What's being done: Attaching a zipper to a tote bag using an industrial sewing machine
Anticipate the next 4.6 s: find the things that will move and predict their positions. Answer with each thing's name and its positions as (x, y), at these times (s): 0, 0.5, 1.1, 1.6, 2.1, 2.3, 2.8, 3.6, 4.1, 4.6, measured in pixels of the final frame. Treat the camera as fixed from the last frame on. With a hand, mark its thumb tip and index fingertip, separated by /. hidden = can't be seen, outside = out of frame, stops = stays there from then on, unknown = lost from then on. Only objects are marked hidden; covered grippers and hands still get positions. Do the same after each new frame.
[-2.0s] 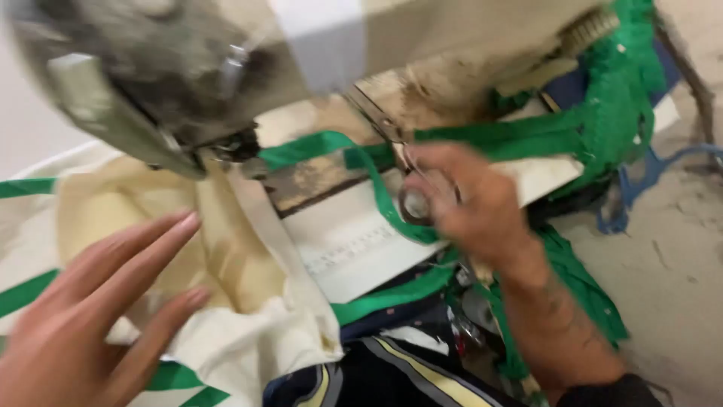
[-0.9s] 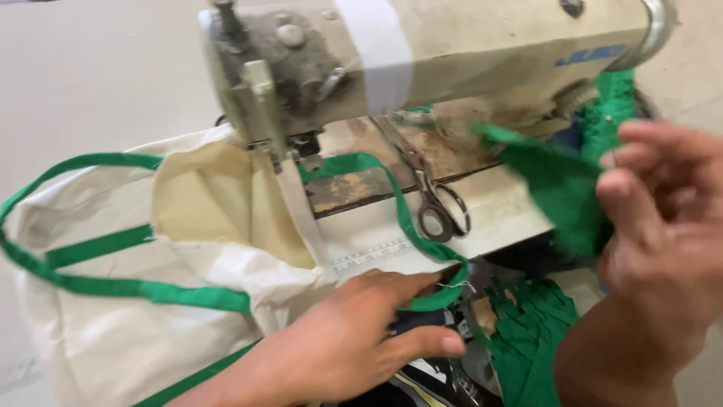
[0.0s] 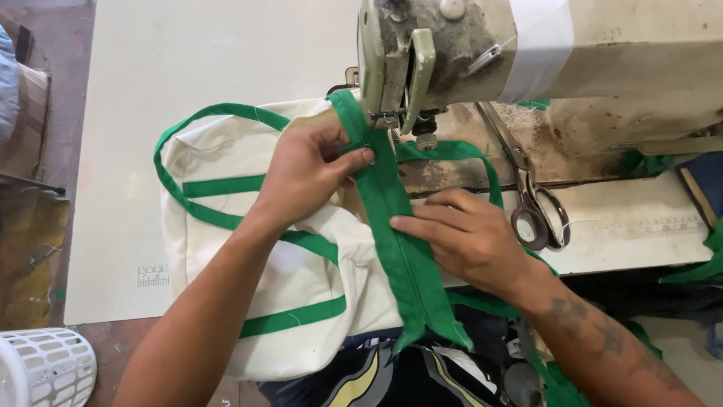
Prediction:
white tote bag with green handles: (277, 243) (274, 235) (273, 231) (273, 229) stops
green zipper panel: (393, 226) (371, 219) (380, 219) (379, 222) (378, 222) (377, 220) (373, 219) (376, 218) (374, 215) (374, 212)
left hand: (373, 153)/(361, 163) (365, 157)/(359, 149) (373, 203)/(366, 151) (376, 200)/(369, 146) (374, 194)/(367, 148) (376, 195)/(374, 154) (374, 190)/(376, 149) (373, 200)/(381, 171) stops
right hand: (427, 222)/(395, 222) (390, 223)/(365, 208) (400, 215)/(411, 208) (389, 191)/(386, 160) (384, 192)/(384, 157) (385, 192)/(381, 155) (384, 194)/(381, 152) (384, 197)/(377, 164) (406, 143)/(413, 152) (399, 144)/(407, 153)

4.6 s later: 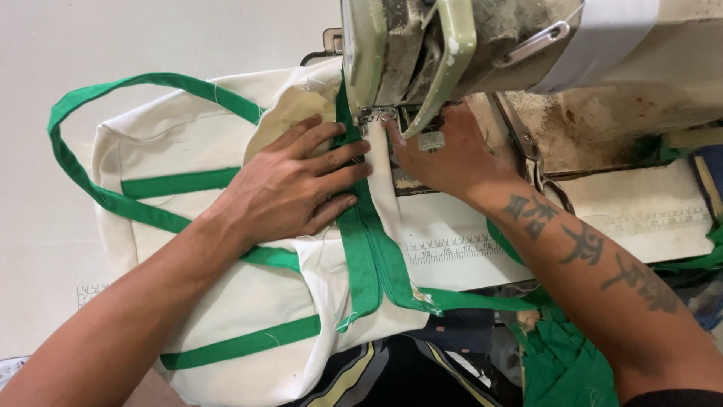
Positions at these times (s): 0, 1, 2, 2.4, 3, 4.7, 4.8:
white tote bag with green handles: (237, 226) (237, 236) (235, 224) (238, 220) (242, 246) (255, 244) (246, 248)
green zipper panel: (361, 215) (364, 216) (363, 205) (360, 199) (365, 233) stops
left hand: (354, 203)/(370, 171) (353, 211)/(373, 177) (348, 203)/(370, 167) (348, 201)/(369, 167) outside (415, 339)/(412, 305) (401, 339)/(348, 321)
right hand: (389, 131)/(399, 142) (655, 175)/(661, 144) (408, 145)/(420, 142) (448, 110)/(455, 118) (402, 396)/(417, 318) (408, 347)/(407, 343) (412, 345)/(409, 349)

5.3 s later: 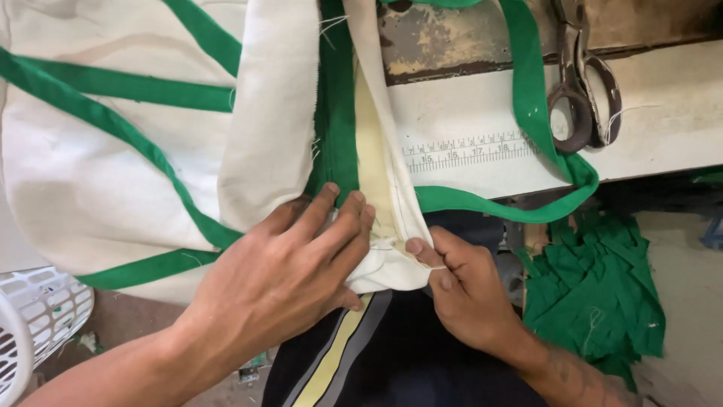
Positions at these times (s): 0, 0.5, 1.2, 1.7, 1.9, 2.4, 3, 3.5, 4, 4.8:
white tote bag with green handles: (203, 141) (200, 143) (197, 148) (205, 139) (196, 141) (200, 137) (197, 127) (190, 137) (197, 135) (194, 143)
green zipper panel: (336, 113) (338, 117) (331, 127) (342, 136) (329, 144) (347, 130) (342, 111) (323, 125) (345, 125) (336, 105)
left hand: (357, 307)/(368, 213) (358, 307)/(366, 211) (355, 322)/(356, 221) (356, 256)/(375, 218) (331, 278)/(352, 229) (365, 337)/(381, 226) (371, 296)/(374, 209) (273, 226)/(301, 169) (325, 256)/(363, 200) (351, 204)/(337, 145)
right hand: (418, 249)/(416, 265) (392, 267)/(396, 286) (417, 259)/(440, 277) (407, 252)/(437, 275) (389, 258)/(425, 274) (397, 291)/(405, 282) (382, 270)/(395, 260) (380, 258)/(378, 257) (383, 249)/(373, 253) (409, 246)/(405, 278)

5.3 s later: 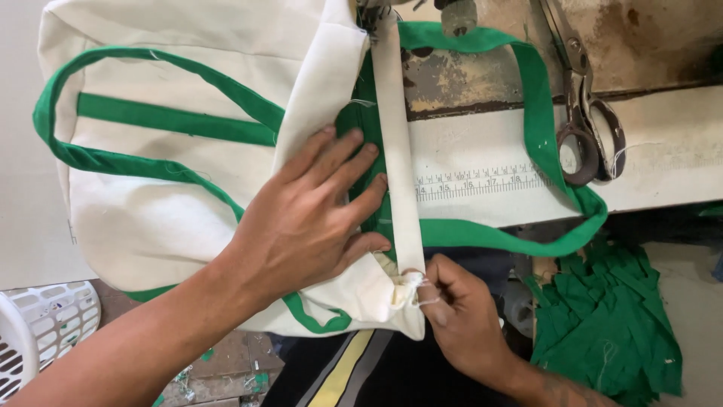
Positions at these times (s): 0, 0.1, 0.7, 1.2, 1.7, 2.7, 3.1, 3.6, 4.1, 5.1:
white tote bag with green handles: (232, 164) (232, 161) (234, 155) (226, 142) (219, 137) (226, 88) (220, 112) (244, 132) (229, 123) (218, 120)
green zipper panel: (364, 124) (364, 121) (367, 125) (366, 117) (360, 114) (355, 39) (386, 134) (386, 134) (386, 134) (372, 104)
left hand: (394, 246)/(381, 178) (392, 247)/(383, 171) (397, 243)/(398, 165) (375, 181)/(381, 130) (368, 180)/(379, 130) (359, 109)/(376, 54) (397, 268)/(397, 250) (425, 288)/(403, 291) (337, 250)/(333, 218) (376, 203)/(368, 167)
right hand: (414, 274)/(432, 299) (414, 274)/(428, 294) (400, 190)/(403, 117) (388, 198)/(385, 105) (386, 195)/(376, 114) (387, 125)/(378, 46) (384, 112)/(382, 94) (413, 226)/(446, 232) (393, 226)/(422, 245) (407, 241)/(423, 250)

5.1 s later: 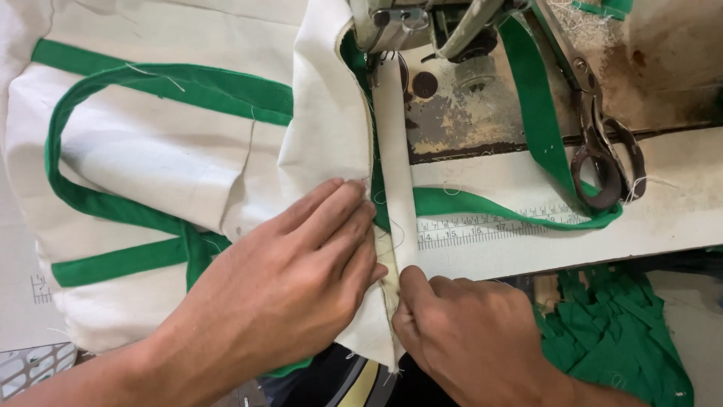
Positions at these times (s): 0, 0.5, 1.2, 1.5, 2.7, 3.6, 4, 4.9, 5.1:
white tote bag with green handles: (203, 175) (212, 176) (221, 172) (222, 164) (224, 158) (217, 163) (213, 167) (206, 115) (199, 92)
green zipper panel: (374, 158) (371, 150) (377, 143) (376, 141) (385, 140) (375, 125) (369, 132) (350, 78) (342, 53)
left hand: (379, 269)/(370, 226) (393, 299)/(388, 212) (345, 211)/(358, 212) (360, 222)/(372, 214) (398, 239)/(373, 189) (374, 236)/(390, 197) (372, 241)/(386, 187) (360, 192)/(382, 150) (356, 170)/(377, 128)
right hand: (411, 296)/(429, 307) (401, 248)/(397, 175) (407, 248)/(406, 164) (417, 225)/(404, 165) (422, 225)/(410, 163) (399, 250)/(394, 175) (395, 253)/(391, 175) (393, 201)/(384, 131) (397, 182)/(384, 113)

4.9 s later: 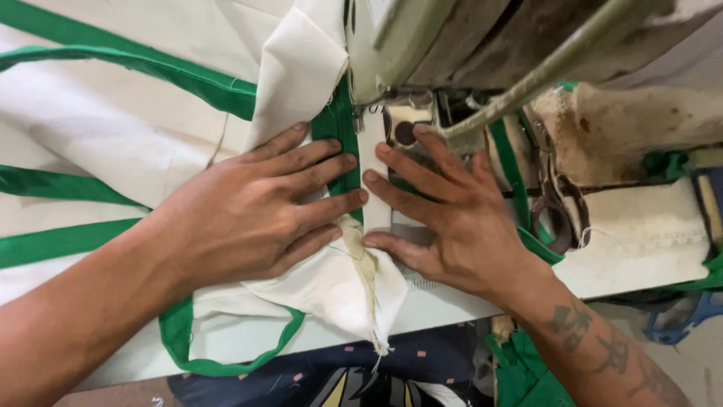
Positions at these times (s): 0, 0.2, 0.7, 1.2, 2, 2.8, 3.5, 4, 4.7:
white tote bag with green handles: (181, 153) (175, 129) (167, 115) (172, 129) (164, 92) (160, 87) (163, 157) (77, 146) (104, 267)
green zipper panel: (337, 130) (330, 104) (328, 96) (325, 107) (320, 67) (318, 57) (325, 78) (330, 93) (342, 98)
left hand: (340, 239)/(362, 197) (337, 216)/(358, 175) (319, 190)/(359, 151) (328, 207)/(362, 164) (315, 178)/(350, 154) (330, 185)/(354, 145) (422, 363)/(404, 384) (41, 305)/(194, 304) (356, 224)/(372, 173)
right hand: (369, 245)/(365, 178) (373, 225)/(365, 160) (368, 206)/(369, 151) (355, 215)/(363, 168) (371, 184)/(367, 137) (367, 169)/(373, 122) (419, 214)/(409, 188) (388, 280)/(393, 198) outside

